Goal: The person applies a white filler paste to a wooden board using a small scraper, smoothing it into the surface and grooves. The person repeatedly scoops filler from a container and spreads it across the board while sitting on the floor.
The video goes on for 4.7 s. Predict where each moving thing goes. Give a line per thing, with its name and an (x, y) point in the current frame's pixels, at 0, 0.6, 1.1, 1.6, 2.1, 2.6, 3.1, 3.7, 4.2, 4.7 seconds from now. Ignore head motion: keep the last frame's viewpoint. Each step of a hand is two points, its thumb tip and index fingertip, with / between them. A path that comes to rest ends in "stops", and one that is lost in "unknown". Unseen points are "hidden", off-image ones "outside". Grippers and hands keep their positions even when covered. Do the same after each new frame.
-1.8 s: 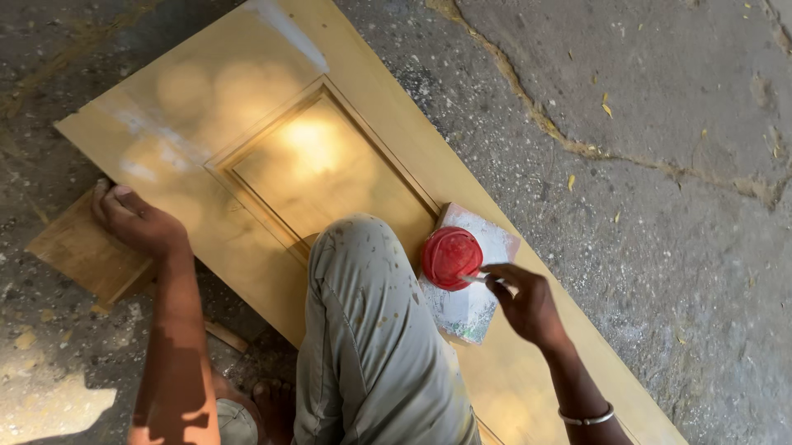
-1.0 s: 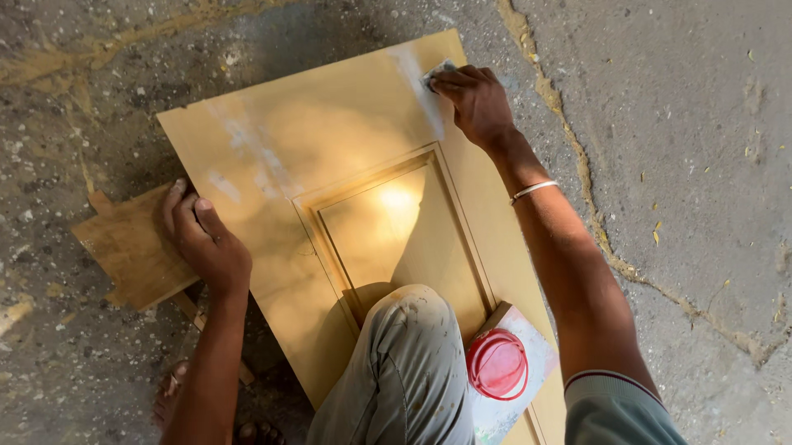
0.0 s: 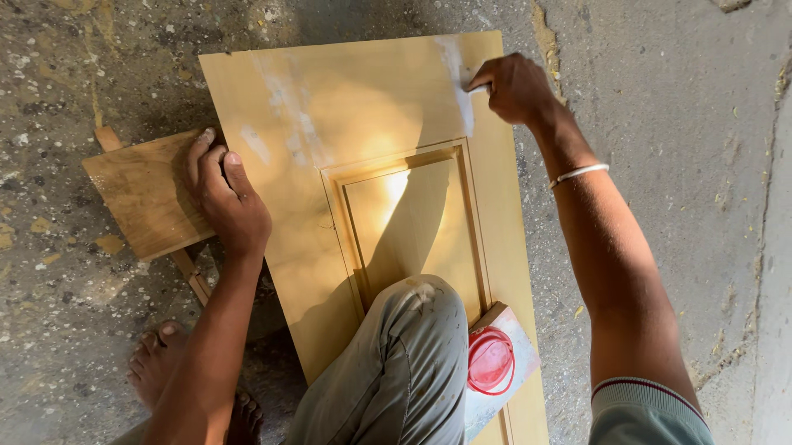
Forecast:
small metal putty scraper: (478, 87) (505, 85) (495, 95) (511, 72) (502, 66) (510, 79) (510, 82) (513, 93) (495, 92) (470, 43)
right hand: (500, 88)/(467, 93) (519, 89)/(499, 83) (515, 95)/(487, 101) (519, 74)/(517, 79) (504, 61)/(503, 62) (518, 71)/(513, 79) (514, 81)/(506, 83) (519, 91)/(507, 94) (501, 92)/(496, 98) (484, 43)/(465, 38)

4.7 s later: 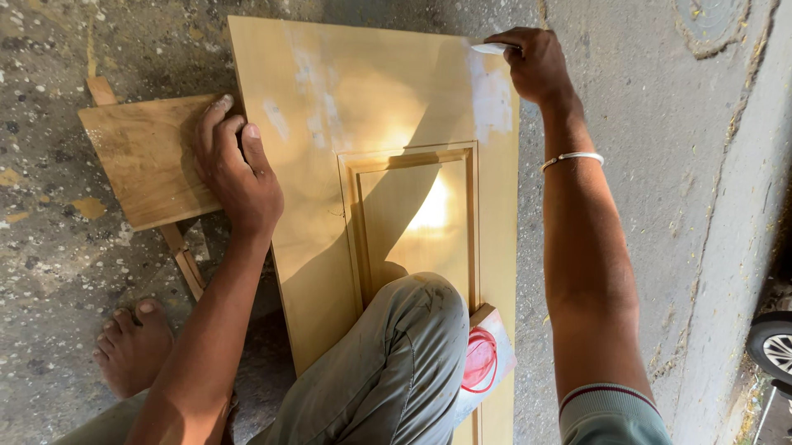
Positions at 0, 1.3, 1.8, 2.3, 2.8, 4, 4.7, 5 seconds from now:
small metal putty scraper: (494, 47) (507, 114) (486, 59) (495, 145) (510, 283) (500, 215) (459, 210) (451, 209)
right hand: (507, 50)/(490, 41) (511, 116)/(502, 101) (498, 59)/(479, 56) (511, 141)/(495, 135) (527, 282)/(515, 264) (515, 217)/(508, 222) (470, 208)/(463, 208) (459, 197)/(450, 197)

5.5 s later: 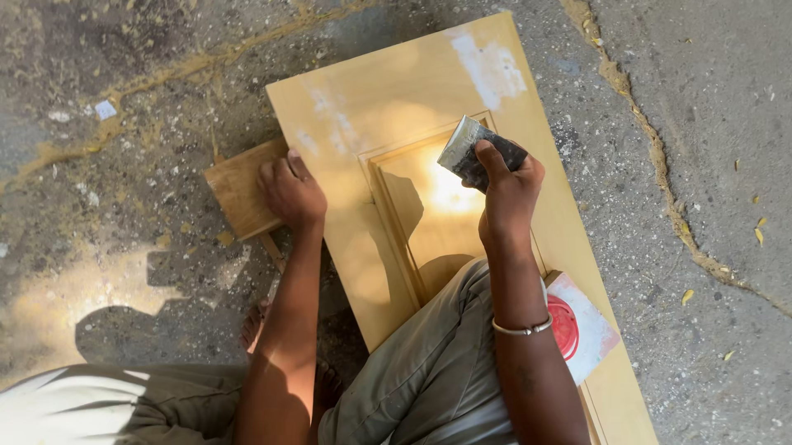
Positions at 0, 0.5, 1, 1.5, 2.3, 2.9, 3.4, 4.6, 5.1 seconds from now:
small metal putty scraper: (476, 155) (486, 139) (415, 175) (403, 191) (387, 177) (385, 175) (394, 163) (383, 176) (396, 167)
left hand: (294, 151)/(294, 168) (302, 140)/(303, 152) (293, 143)/(299, 158) (289, 147)/(298, 161) (295, 142)/(301, 155) (296, 142)/(301, 155) (293, 144)/(296, 156) (294, 142)/(296, 153) (292, 141)/(291, 149)
right hand: (482, 143)/(477, 146) (492, 130)/(482, 132) (416, 165)/(413, 174) (407, 189)/(403, 181) (390, 186)/(388, 181) (390, 185)/(389, 180) (395, 171)/(397, 174) (390, 183)/(391, 184) (405, 162)/(407, 157)

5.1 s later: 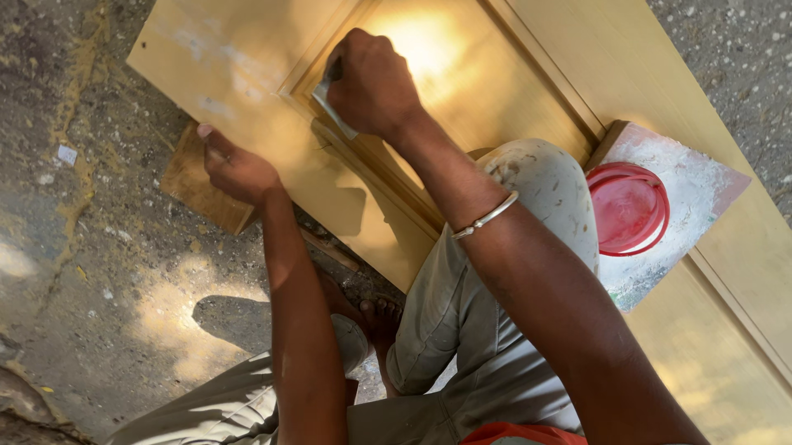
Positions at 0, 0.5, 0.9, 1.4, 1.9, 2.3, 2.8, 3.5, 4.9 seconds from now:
small metal putty scraper: (332, 94) (310, 82) (340, 87) (343, 144) (342, 128) (333, 120) (329, 126) (329, 123) (325, 111)
left hand: (199, 126)/(221, 124) (200, 130)/(230, 126) (210, 129)/(253, 137) (213, 130)/(254, 141) (216, 130)/(244, 129) (216, 131)/(235, 128) (231, 125)/(237, 130) (255, 119)/(253, 131) (232, 125)/(240, 131)
right hand: (339, 80)/(339, 71) (293, 37)/(305, 60) (325, 49)/(331, 69) (369, 136)/(316, 122) (361, 103)/(338, 119) (369, 145)/(331, 108) (367, 143)/(315, 140) (365, 145)/(312, 140) (347, 144)/(310, 117)

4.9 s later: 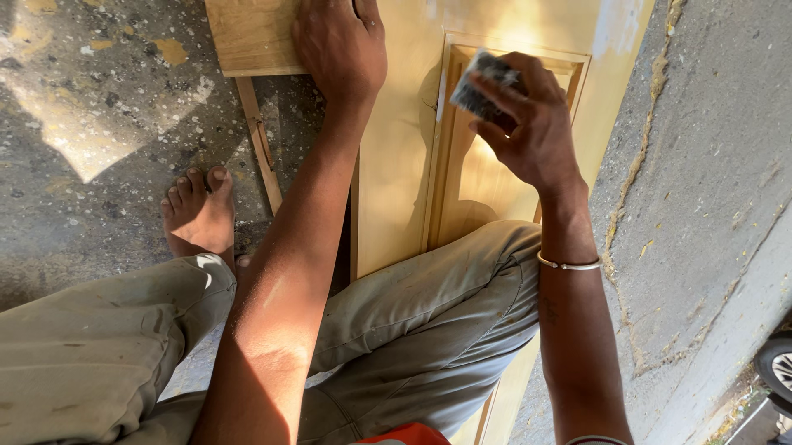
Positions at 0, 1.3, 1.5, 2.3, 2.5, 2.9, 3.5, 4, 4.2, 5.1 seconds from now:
small metal putty scraper: (486, 89) (472, 71) (461, 70) (456, 76) (453, 86) (469, 93) (451, 73) (449, 91) (453, 105) (464, 89)
left hand: outside outside outside outside/(355, 11) outside/(354, 8) outside/(355, 8) outside/(353, 9) outside/(353, 13) outside/(356, 21) outside
right hand: (465, 123)/(471, 79) (463, 86)/(457, 72) (463, 79)/(459, 71) (448, 108)/(447, 105) (447, 121)/(445, 115) (468, 102)/(467, 98) (451, 84)/(463, 72) (443, 102)/(455, 91) (443, 120)/(455, 103) (485, 89)/(487, 91)

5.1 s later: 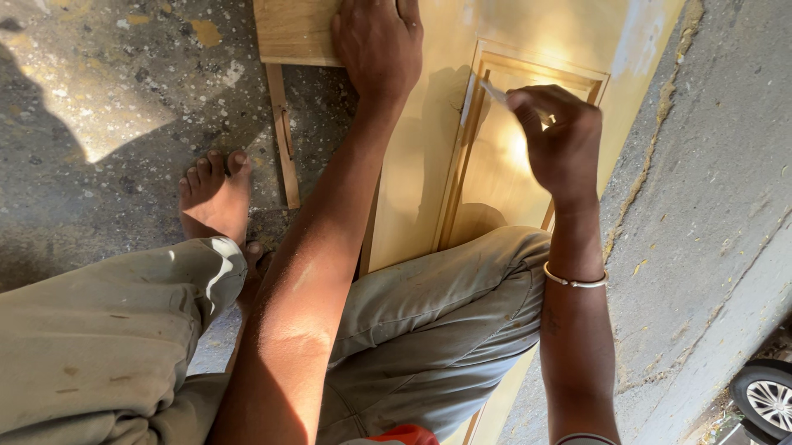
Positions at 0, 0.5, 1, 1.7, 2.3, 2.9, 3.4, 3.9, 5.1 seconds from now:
small metal putty scraper: (496, 94) (578, 94) (533, 110) (490, 113) (481, 128) (477, 133) (487, 136) (489, 100) (512, 85)
left hand: outside outside outside outside (401, 1)/(387, 11) (415, 15)/(385, 10) outside/(387, 3) (401, 6)/(389, 18) outside/(390, 4)
right hand: (517, 95)/(517, 98) (623, 82)/(591, 79) (556, 97)/(529, 117) (494, 117)/(495, 111) (479, 129)/(485, 116) (469, 133)/(469, 110) (491, 131)/(480, 119) (487, 97)/(474, 84) (507, 95)/(504, 80)

